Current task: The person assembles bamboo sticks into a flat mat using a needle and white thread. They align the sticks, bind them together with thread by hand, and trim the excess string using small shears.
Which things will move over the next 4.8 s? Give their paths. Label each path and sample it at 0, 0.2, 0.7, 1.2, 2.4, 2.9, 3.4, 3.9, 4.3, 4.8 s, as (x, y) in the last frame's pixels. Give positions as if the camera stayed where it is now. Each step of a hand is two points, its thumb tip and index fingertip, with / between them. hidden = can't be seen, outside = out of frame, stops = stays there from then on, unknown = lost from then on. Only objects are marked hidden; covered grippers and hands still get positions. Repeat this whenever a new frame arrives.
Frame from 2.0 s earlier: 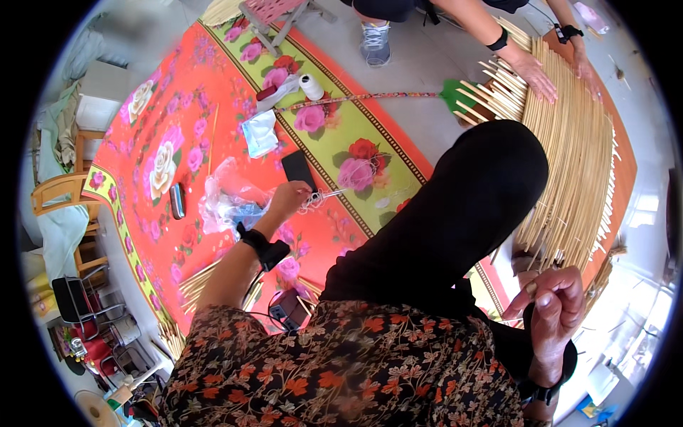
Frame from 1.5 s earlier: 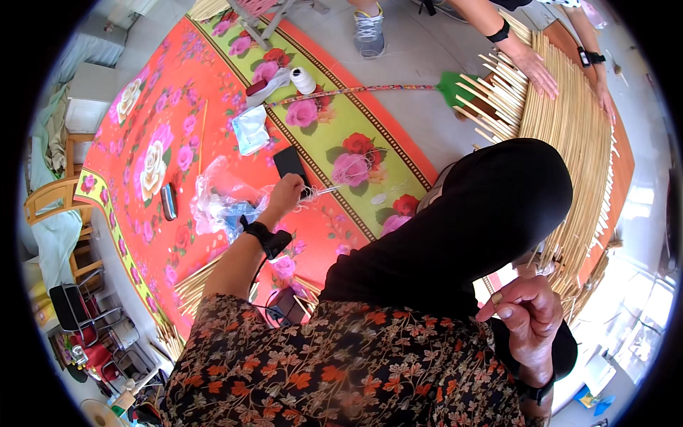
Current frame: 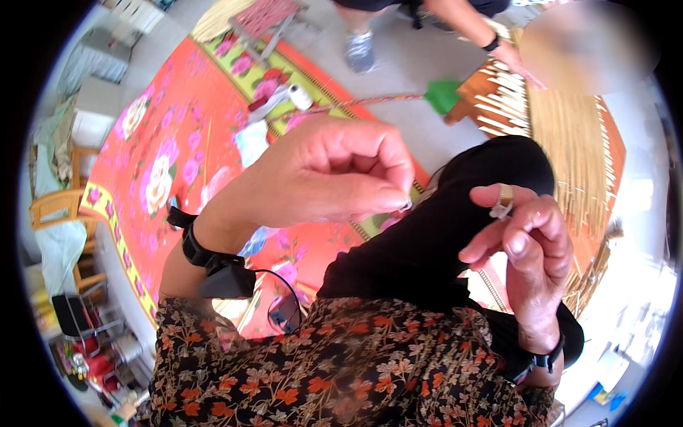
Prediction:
white thread: (406, 206) (538, 223) (506, 289) (530, 303) (556, 259) (519, 320) (549, 299) (572, 325) (577, 312) (531, 289)
sewing needle: hidden hidden (578, 322) (576, 317) (587, 254) hidden hidden hidden hidden hidden
left hand: (398, 194)/(392, 192) (540, 215)/(532, 216) (555, 307)/(545, 303) (585, 289)/(582, 287) (587, 242)/(590, 240) (533, 290)/(521, 293) (535, 273)/(530, 274) (563, 261)/(558, 261) (571, 241)/(568, 241) (583, 237)/(580, 239)
right hand: (520, 230)/(509, 229) (564, 251)/(556, 248) (594, 319)/(588, 317) (590, 311)/(584, 311) (591, 250)/(586, 244) (587, 274)/(582, 273) (587, 334)/(589, 330) (601, 374)/(597, 369) (608, 363)/(603, 356) (608, 317)/(607, 309)

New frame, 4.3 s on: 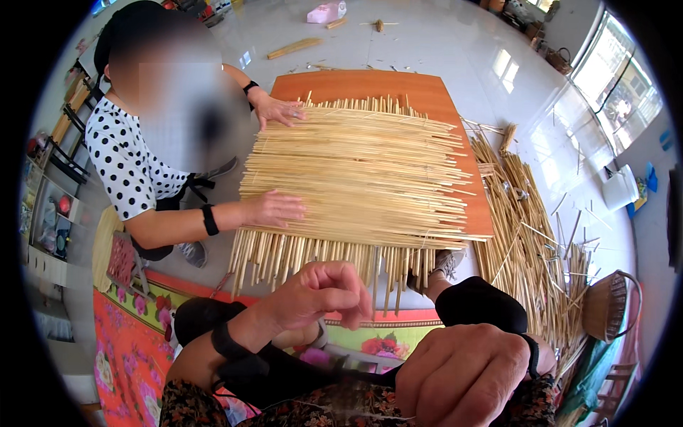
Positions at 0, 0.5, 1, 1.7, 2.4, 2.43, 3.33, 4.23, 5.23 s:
white thread: (341, 410) (326, 390) (308, 387) (318, 400) (398, 301) (397, 301) (414, 324) stops
sewing needle: hidden hidden (425, 294) (396, 316) hidden hidden (421, 327) stops
left hand: (355, 295)/(350, 300) (363, 277)/(365, 280) (352, 263)/(359, 256) (386, 309)/(387, 252) (393, 309)/(388, 301) (391, 308)/(387, 302) (407, 324)/(411, 320) stops
right hand: outside (441, 364)/(428, 354) (464, 241)/(463, 245) (406, 290)/(399, 302) (410, 298)/(404, 306) (409, 300)/(403, 307) (437, 308)/(433, 312) (435, 318)/(431, 319) (435, 314)/(428, 317)

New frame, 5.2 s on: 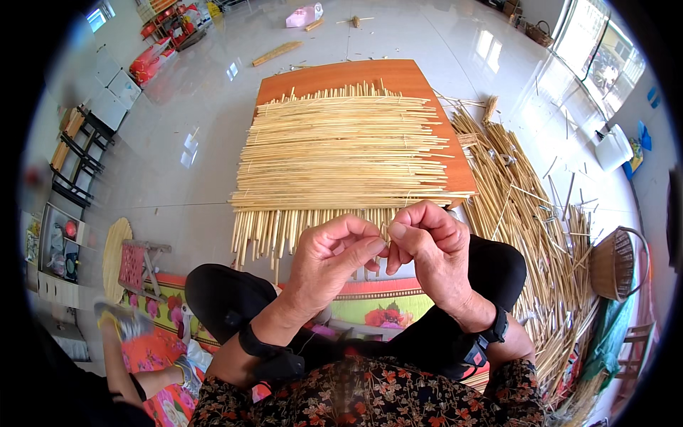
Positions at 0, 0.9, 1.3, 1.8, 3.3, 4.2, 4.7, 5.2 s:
white thread: (385, 240) (379, 236) (377, 223) (375, 223) (391, 235) (387, 248) (391, 388) (356, 324)
sewing needle: (388, 240) (385, 238) (376, 223) (375, 228) hidden hidden (350, 205) (347, 198)
left hand: (378, 242)/(382, 241) (368, 231)/(375, 227) (369, 229)/(374, 212) (368, 229)/(373, 219) (383, 237)/(387, 231) (381, 241)/(386, 232) (352, 215)/(354, 209) (348, 208)/(350, 204)
right hand: (398, 228)/(394, 233) (398, 223)/(391, 230) (390, 227)/(381, 233) (388, 227)/(378, 234) (396, 233)/(404, 235) (390, 233)/(398, 234) (460, 415)/(436, 415) (456, 392)/(436, 395)

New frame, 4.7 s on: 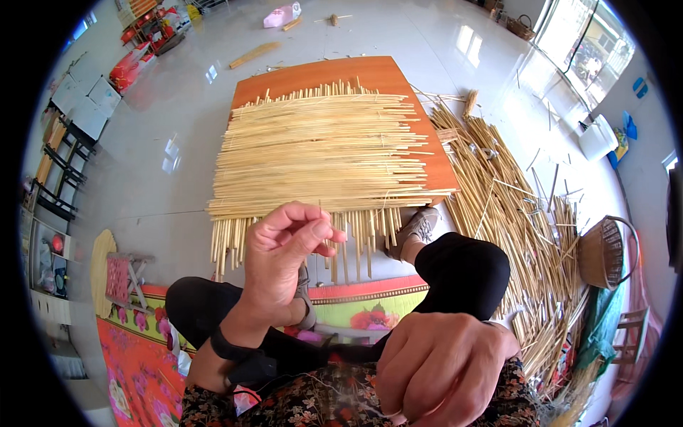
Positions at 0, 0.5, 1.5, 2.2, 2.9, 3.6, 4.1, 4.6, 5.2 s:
white thread: (368, 410) (328, 345) (340, 233) (348, 250) (355, 253) (355, 253) (353, 253) stops
sewing needle: (321, 213) (319, 205) (335, 226) (348, 224) (352, 225) hidden hidden hidden hidden
left hand: (324, 224)/(326, 218) (320, 216)/(322, 211) (328, 235)/(335, 225) (337, 232)/(346, 225) (345, 239)/(353, 230) (346, 242)/(354, 233) stops
right hand: outside (434, 417)/(413, 419) (348, 239)/(345, 235) (359, 233)/(363, 230) (358, 233)/(364, 232) (355, 233)/(363, 232) (356, 236)/(365, 235) (356, 237)/(363, 234) (354, 235)/(357, 232)

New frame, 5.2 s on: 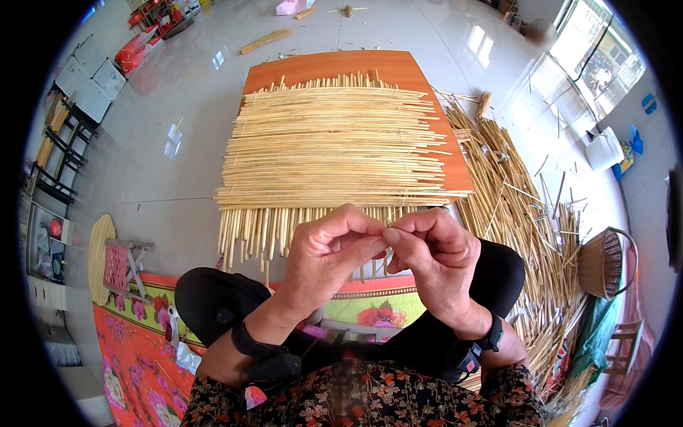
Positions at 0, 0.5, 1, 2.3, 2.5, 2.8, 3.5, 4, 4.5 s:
white thread: (387, 254) (387, 236) (388, 234) (361, 244) (347, 309) (353, 305) (326, 284) (328, 270) (358, 282)
sewing needle: hidden (389, 223) (390, 222) (376, 273) (385, 264) (400, 249) (377, 232) (379, 231) (388, 226)
left hand: (380, 245)/(385, 235) (384, 246)/(388, 240) (380, 244)/(386, 236) (340, 205)/(348, 203) (309, 202)/(318, 201) (346, 299)/(351, 304) (292, 295)/(303, 297) (294, 277)/(305, 277) (338, 301)/(344, 303)
right hand: (394, 237)/(395, 235) (392, 235)/(390, 227) (394, 232)/(391, 228) (375, 282)/(375, 278) (395, 264)/(386, 240) (405, 231)/(403, 228) (390, 231)/(374, 226) (390, 230)/(384, 226) (396, 210)/(391, 215)

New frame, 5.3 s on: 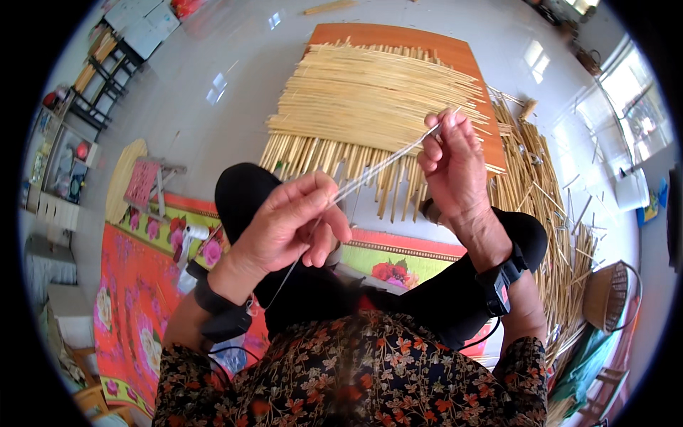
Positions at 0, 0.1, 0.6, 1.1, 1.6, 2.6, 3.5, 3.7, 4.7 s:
white thread: (374, 171) (343, 164) (223, 210) (227, 204) (303, 180) (379, 192) (434, 254) (451, 275) (478, 257)
sewing needle: (446, 120) (429, 97) (280, 119) (359, 95) (451, 75) (554, 119) hidden hidden (524, 259)
left hand: (316, 190)/(330, 200) (278, 194)/(293, 203) (190, 243)/(198, 246) (156, 250)/(170, 255) (216, 234)/(225, 242) (250, 248)/(250, 253) (243, 277)/(256, 286) (359, 238)/(352, 250) (408, 212)/(396, 220)
right hand: (451, 118)/(446, 123) (432, 98)/(425, 105) (290, 103)/(280, 114) (374, 62)/(361, 74) (465, 58)/(453, 59) (558, 120)/(554, 120) (610, 220)/(609, 219) (558, 251)/(555, 251) (526, 261)/(522, 264)

